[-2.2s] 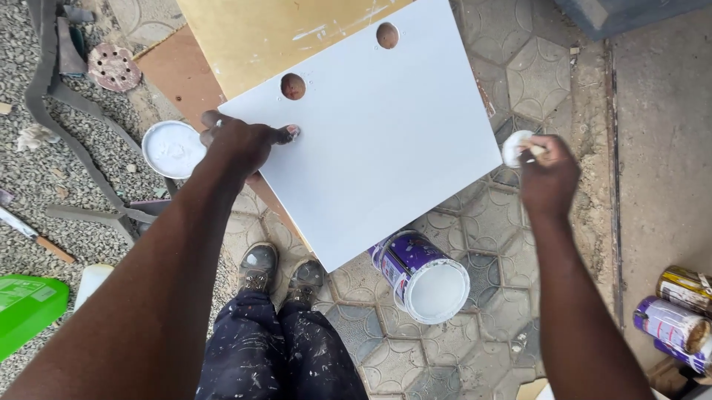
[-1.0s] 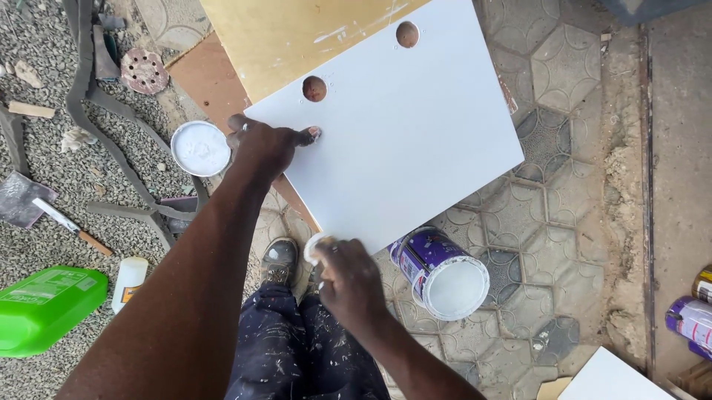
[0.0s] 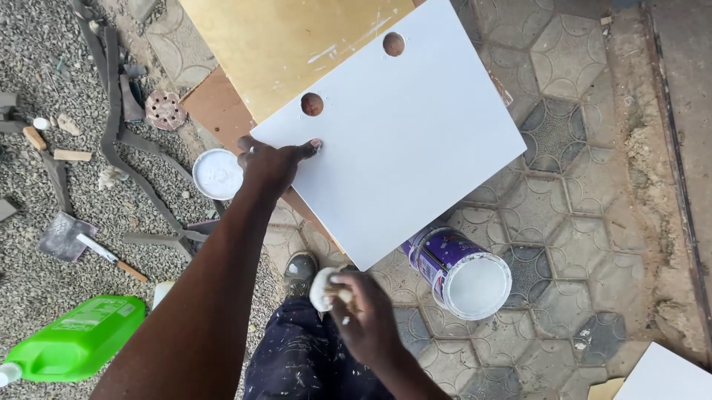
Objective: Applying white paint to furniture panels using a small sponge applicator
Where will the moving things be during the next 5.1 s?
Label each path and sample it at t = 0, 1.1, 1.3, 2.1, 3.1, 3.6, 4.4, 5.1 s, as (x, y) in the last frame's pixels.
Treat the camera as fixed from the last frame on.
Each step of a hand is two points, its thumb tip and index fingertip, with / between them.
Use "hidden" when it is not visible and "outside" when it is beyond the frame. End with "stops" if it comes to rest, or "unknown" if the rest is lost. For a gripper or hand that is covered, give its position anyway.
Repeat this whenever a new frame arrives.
small white sponge applicator: (328, 290) (488, 306) (480, 295) (470, 276) (467, 293) (467, 308) (464, 300) (462, 294)
left hand: (317, 142)/(259, 144) (444, 295)/(445, 280) (418, 285)/(428, 277) (395, 298)/(404, 299) (433, 289)/(435, 285) (428, 286)/(431, 287) (436, 289)/(437, 290) (439, 286)/(440, 286)
right hand: (334, 297)/(334, 283) (498, 310)/(496, 302) (485, 296)/(484, 290) (478, 269)/(473, 269) (473, 288)/(470, 288) (477, 301)/(468, 299) (470, 270)/(466, 270) (472, 293)/(466, 287)

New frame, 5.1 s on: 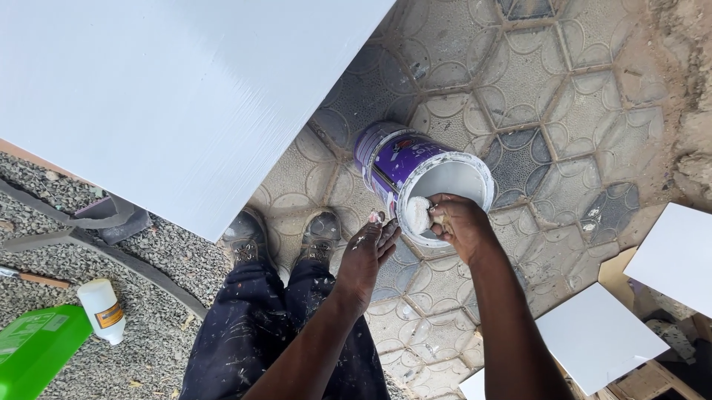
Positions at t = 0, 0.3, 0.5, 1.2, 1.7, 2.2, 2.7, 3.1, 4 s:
small white sponge applicator: (419, 216) (427, 220) (425, 213) (430, 209) (424, 218) (425, 212) (427, 206) (428, 196) (418, 213)
left hand: (375, 216)/(385, 214) (376, 218)/(385, 215) (372, 218)/(383, 214) (373, 218)/(383, 216) (370, 217)/(383, 217) (362, 223)/(373, 224) (377, 222)/(386, 221) (376, 221)/(385, 220) (380, 225)/(388, 220)
right hand: (433, 211)/(425, 204) (433, 205)/(432, 209) (431, 200)/(428, 203) (441, 202)/(442, 205) (433, 210)/(430, 201) (432, 180)/(426, 179) (440, 205)/(435, 199) (428, 195)/(426, 190) (430, 207)/(425, 201)

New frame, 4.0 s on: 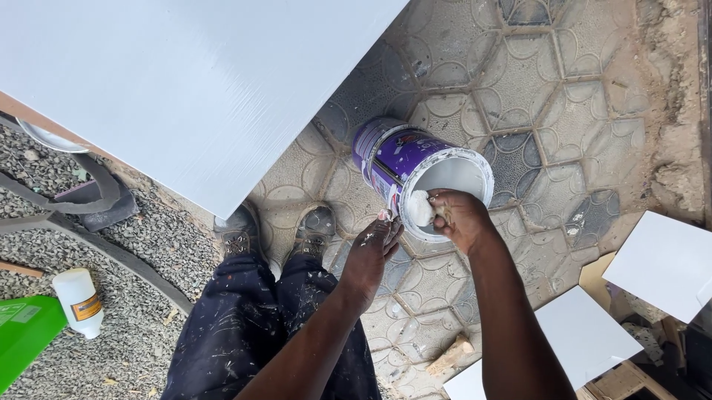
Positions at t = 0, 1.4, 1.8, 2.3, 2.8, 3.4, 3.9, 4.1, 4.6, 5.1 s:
small white sponge applicator: (421, 208) (350, 120) outside outside (243, 10) (269, 5) outside outside outside outside
left hand: (387, 216)/(392, 214) outside outside outside outside outside outside outside outside outside
right hand: (433, 203)/(428, 196) (382, 110)/(352, 107) (309, 1)/outside outside/(268, 1) outside/(285, 22) (295, 9)/(283, 2) outside outside (251, 10)/outside outside

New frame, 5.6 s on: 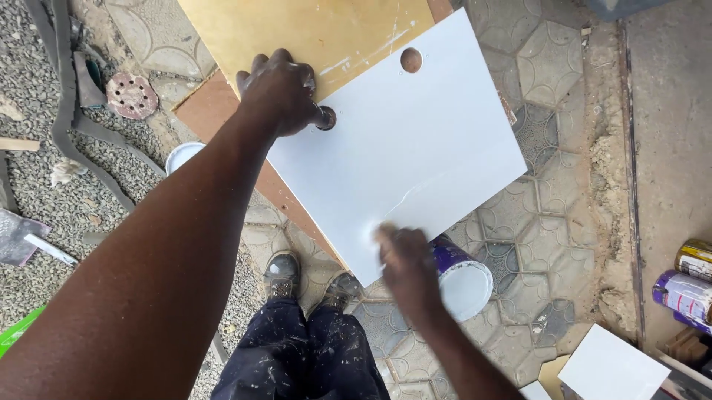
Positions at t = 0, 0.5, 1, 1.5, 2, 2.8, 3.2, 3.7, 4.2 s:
small white sponge applicator: (376, 233) (334, 261) (523, 136) (436, 179) (327, 244) (356, 200) (560, 104) (484, 274) (471, 317)
left hand: (334, 121)/(311, 100) (334, 122)/(311, 102) (328, 124)/(311, 104) (327, 124)/(309, 106) (329, 125)/(311, 98) (329, 125)/(309, 102) (327, 122)/(308, 104) (324, 238)/(329, 245) (431, 349)/(426, 345)
right hand: (390, 245)/(378, 232) (353, 287)/(334, 262) (521, 138)/(527, 128) (448, 178)/(446, 189) (335, 262)/(323, 244) (369, 209)/(360, 200) (568, 103)/(583, 96) (496, 282)/(496, 273) (484, 322)/(481, 308)

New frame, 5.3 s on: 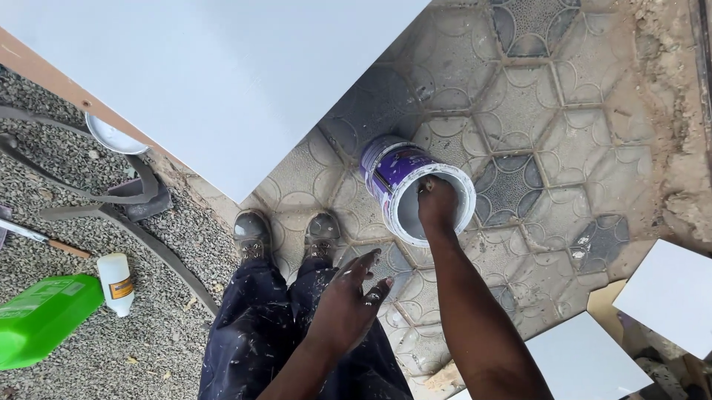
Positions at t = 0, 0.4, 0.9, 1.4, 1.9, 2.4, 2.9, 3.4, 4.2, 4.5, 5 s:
small white sponge applicator: (426, 186) (424, 184) (416, 200) (414, 211) (448, 194) outside outside (151, 57) outside (74, 97) (113, 46)
left hand: (390, 283)/(379, 250) (389, 280)/(376, 251) (388, 278)/(377, 250) (384, 275)/(374, 251) (255, 241)/(248, 271) outside outside outside outside outside outside
right hand: (423, 188)/(421, 191) (423, 184)/(421, 183) (425, 194)/(424, 198) (423, 204)/(426, 205) (457, 170)/(439, 172) outside outside (175, 67)/(142, 51) outside (98, 129)/(57, 92) (130, 54)/(111, 42)

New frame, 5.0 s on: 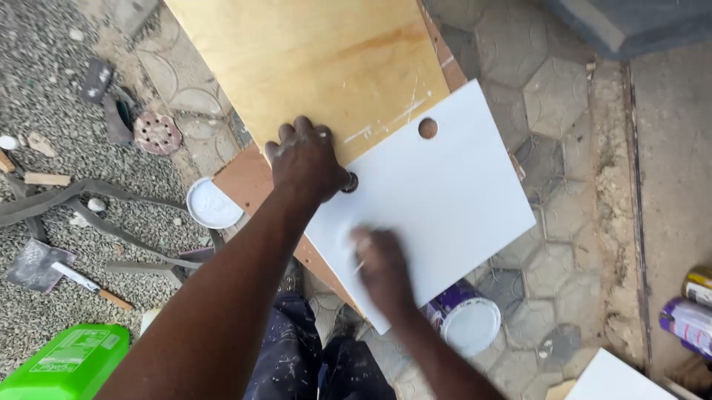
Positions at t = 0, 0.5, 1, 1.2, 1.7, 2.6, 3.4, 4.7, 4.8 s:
small white sponge applicator: (350, 239) (435, 176) (488, 137) (316, 246) (424, 169) (483, 346) hidden (457, 331) (462, 334)
left hand: (346, 182)/(323, 138) (342, 179)/(323, 140) (344, 179)/(324, 139) (347, 181)/(322, 138) (347, 185)/(322, 141) (451, 393)/(465, 377) (449, 385)/(440, 362) (449, 385)/(440, 365) (447, 384)/(445, 368)
right hand: (359, 245)/(352, 238) (436, 176)/(435, 170) (487, 133)/(490, 126) (315, 265)/(308, 243) (425, 169)/(426, 166) (489, 350)/(489, 338) (455, 302)/(452, 302) (463, 322)/(468, 326) (467, 324)/(473, 329)

